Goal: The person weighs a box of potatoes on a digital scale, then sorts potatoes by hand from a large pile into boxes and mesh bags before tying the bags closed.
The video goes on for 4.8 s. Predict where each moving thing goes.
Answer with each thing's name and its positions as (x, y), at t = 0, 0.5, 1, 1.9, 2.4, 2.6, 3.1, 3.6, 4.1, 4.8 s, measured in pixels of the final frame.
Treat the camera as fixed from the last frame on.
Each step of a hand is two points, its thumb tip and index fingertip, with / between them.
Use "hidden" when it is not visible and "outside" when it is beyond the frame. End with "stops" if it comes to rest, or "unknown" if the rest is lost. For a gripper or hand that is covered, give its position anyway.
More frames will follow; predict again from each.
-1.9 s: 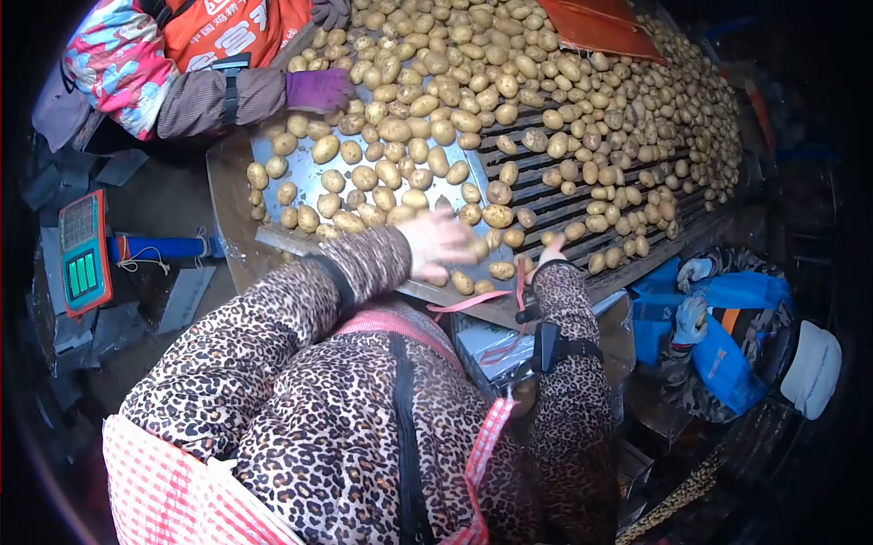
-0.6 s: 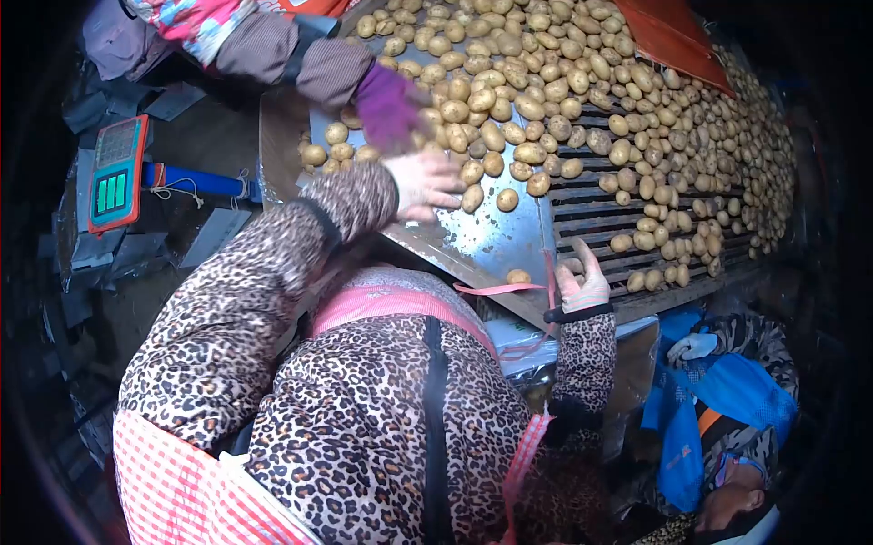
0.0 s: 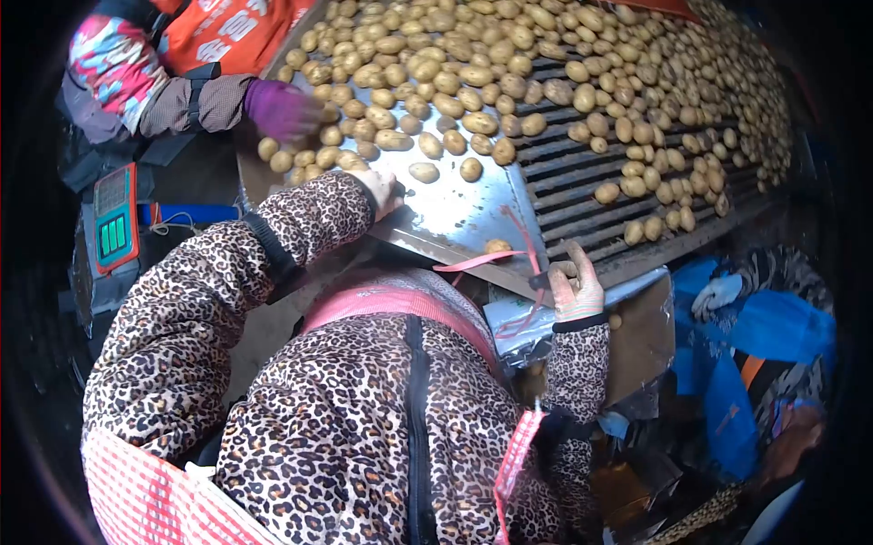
small round potato: (498, 248) hidden hidden (627, 409) hidden hidden hidden hidden hidden hidden
left hand: (399, 204)/(385, 187) (531, 230)/(525, 205) (557, 231)/(567, 223) (412, 231)/(425, 227) (404, 223)/(414, 210) (400, 218)/(411, 203) (398, 220)/(410, 203) (397, 217)/(403, 202) (393, 215)/(395, 200) (470, 203)/(474, 190)
right hand: (552, 273)/(566, 244) (574, 316)/(591, 297) (583, 316)/(593, 297) (624, 405)/(626, 388) (659, 166)/(671, 162) (662, 133)/(673, 137) (511, 140)/(532, 110) (577, 187)/(609, 178) (515, 149)/(538, 136) (530, 250)/(519, 245)

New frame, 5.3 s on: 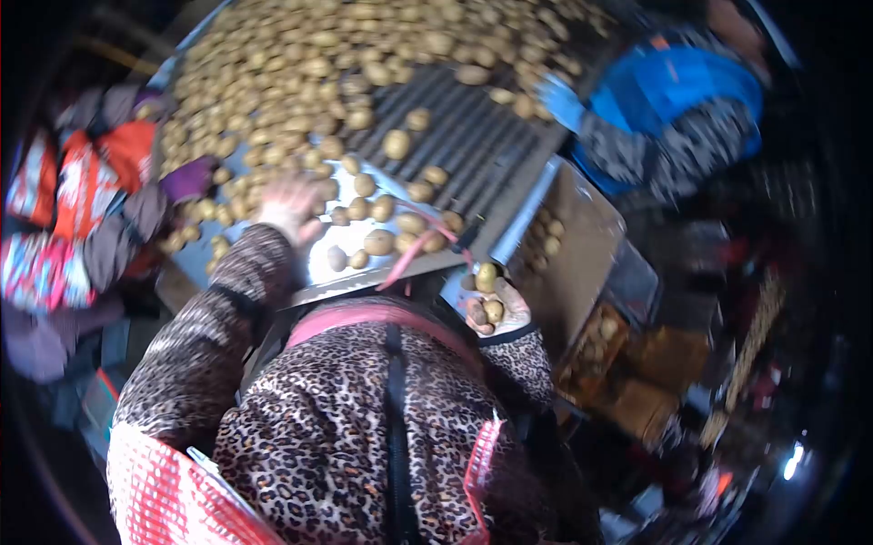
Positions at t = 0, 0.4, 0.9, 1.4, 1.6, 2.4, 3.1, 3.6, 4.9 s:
bunch of small potatoes: (484, 294) (514, 333) (647, 270) hidden hidden hidden hidden hidden hidden
oval yellow potato: hidden hidden hidden hidden hidden (393, 149) (512, 253) hidden hidden
left hand: (317, 227)/(323, 188) (363, 254)/(380, 224) (358, 264)/(378, 237) (342, 268)/(356, 244) (314, 283)/(318, 254) (293, 302)/(288, 266) (321, 239)/(329, 226) (298, 287)/(301, 272) (295, 275)/(290, 246)
right hand: (505, 273)/(481, 265) (533, 320)/(516, 312) (667, 273)/(659, 262) (642, 262)/(637, 254) (532, 178)/(523, 162) (423, 114)/(387, 110) (515, 236)/(511, 224) (382, 199)/(371, 155) (306, 89)/(317, 63)

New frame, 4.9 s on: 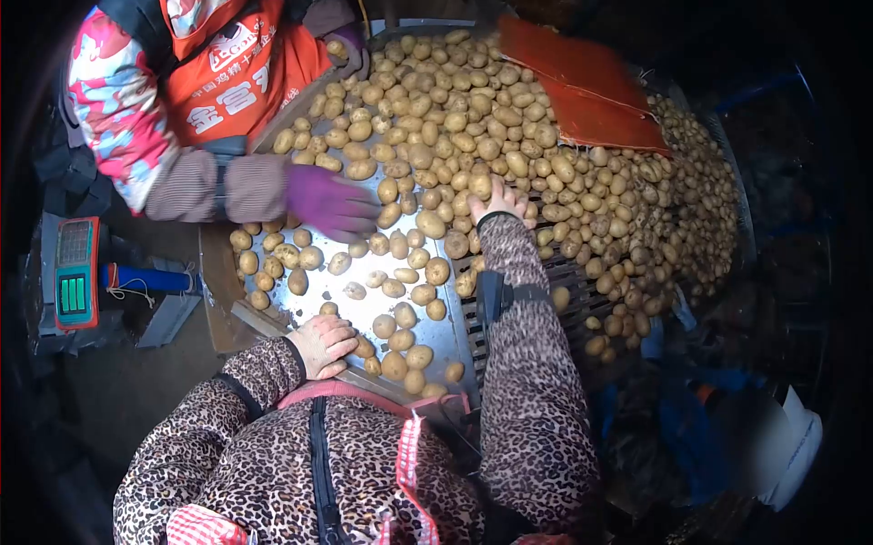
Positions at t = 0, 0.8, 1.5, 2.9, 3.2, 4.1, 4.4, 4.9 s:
potato with a dark spot: hidden (412, 225) (433, 373) (398, 360) hidden hidden hidden hidden
left hand: (341, 363)/(356, 341) (339, 367)/(355, 347) (409, 405)/(425, 369) (401, 398)/(411, 355) (363, 336)/(371, 304) (419, 388)/(414, 374) (373, 325)/(370, 295) (375, 358)/(370, 348)
right hand: (474, 201)/(500, 182) (400, 276)/(409, 256) (412, 404)/(444, 358) (426, 365)/(411, 355) (515, 319)/(530, 299) (448, 361)/(418, 353) (451, 385)/(422, 358) (540, 432)/(547, 417)

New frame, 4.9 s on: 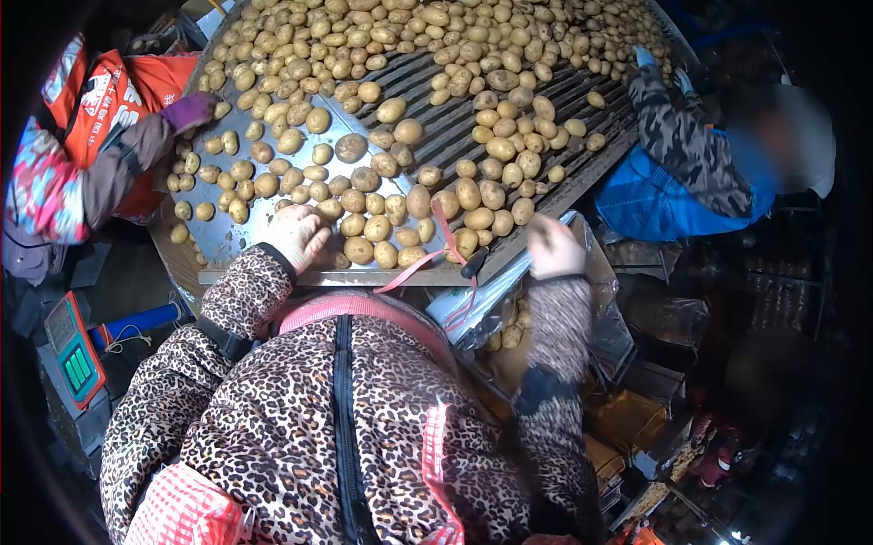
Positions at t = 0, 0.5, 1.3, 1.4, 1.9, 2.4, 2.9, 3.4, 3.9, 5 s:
large blotchy potato: hidden hidden (479, 180) (501, 185) (481, 212) (452, 252) hidden hidden hidden hidden
smooth yellow potato: hidden hidden hidden hidden (451, 213) (451, 213) (459, 215) (456, 210) (490, 315) hidden
left hand: (322, 235)/(315, 228) (353, 227)/(358, 205) (338, 232)/(345, 228) (336, 226)/(344, 219) (369, 252)/(362, 216) (316, 203)/(315, 179) (320, 223)/(321, 205) (394, 239)/(404, 179) (390, 204)/(394, 214) (299, 246)/(305, 245)
right hand: (530, 237)/(530, 219) (474, 181)/(434, 191) (482, 187)/(494, 175) (508, 166)/(488, 173) (405, 199)/(359, 216) (489, 227)/(441, 234) (446, 232)/(465, 229) (492, 198)/(447, 187) (497, 296)/(490, 295) (381, 209)/(380, 174)

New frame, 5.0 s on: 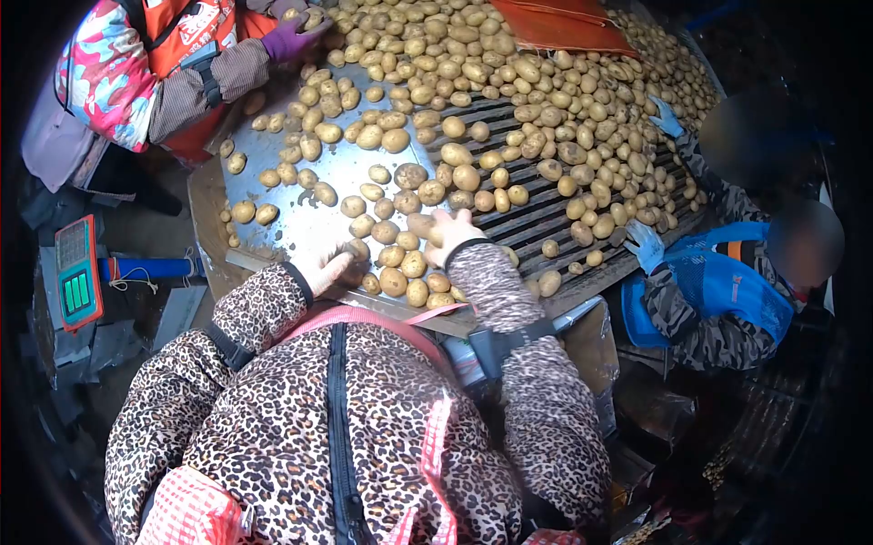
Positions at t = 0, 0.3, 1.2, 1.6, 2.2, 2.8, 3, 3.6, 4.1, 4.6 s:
round yellow potato: hidden (468, 206) (482, 334) (537, 397) hidden hidden hidden hidden hidden hidden
large pale scarred potato: hidden (464, 250) (427, 265) (465, 293) (525, 443) (520, 475) hidden hidden hidden hidden
left hand: (349, 258)/(354, 258) (360, 247)/(360, 239) (436, 233)/(458, 260) (477, 253)/(498, 294) (484, 310)/(493, 301) (445, 285)/(453, 286) (446, 278)/(452, 276) (338, 267)/(347, 257) (390, 304)/(418, 289) (412, 242)/(444, 229)
right hand: (439, 246)/(446, 211) (483, 194)/(451, 195) (519, 308)/(496, 287) (559, 390)/(556, 378) (566, 446)/(555, 428) (541, 487)/(543, 474) (536, 491)/(533, 470) (477, 280)/(510, 246) (479, 323)/(487, 296) (476, 462)/(484, 454)

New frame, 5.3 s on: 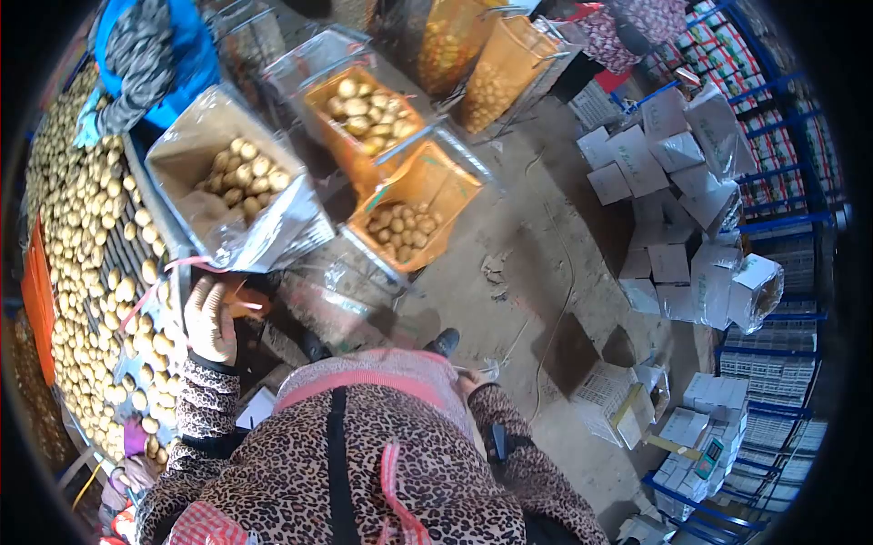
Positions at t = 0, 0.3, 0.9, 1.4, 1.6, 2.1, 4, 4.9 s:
white sheet of paper: hidden hidden hidden hidden hidden hidden (381, 272) (454, 302)
left hand: (218, 304)/(220, 285) (392, 293)/(404, 276) (414, 351)/(404, 352) (515, 382)/(509, 384) (559, 369)/(556, 372) (547, 375)/(544, 375) (446, 323)/(440, 324) (474, 334)/(436, 342)
right hand: (458, 379)/(459, 373) (534, 384)/(532, 380) (599, 335)/(595, 333) (590, 215)/(583, 206) (571, 194)/(567, 189) (505, 247)/(496, 244) (380, 270)/(377, 268) (515, 293)/(483, 278)

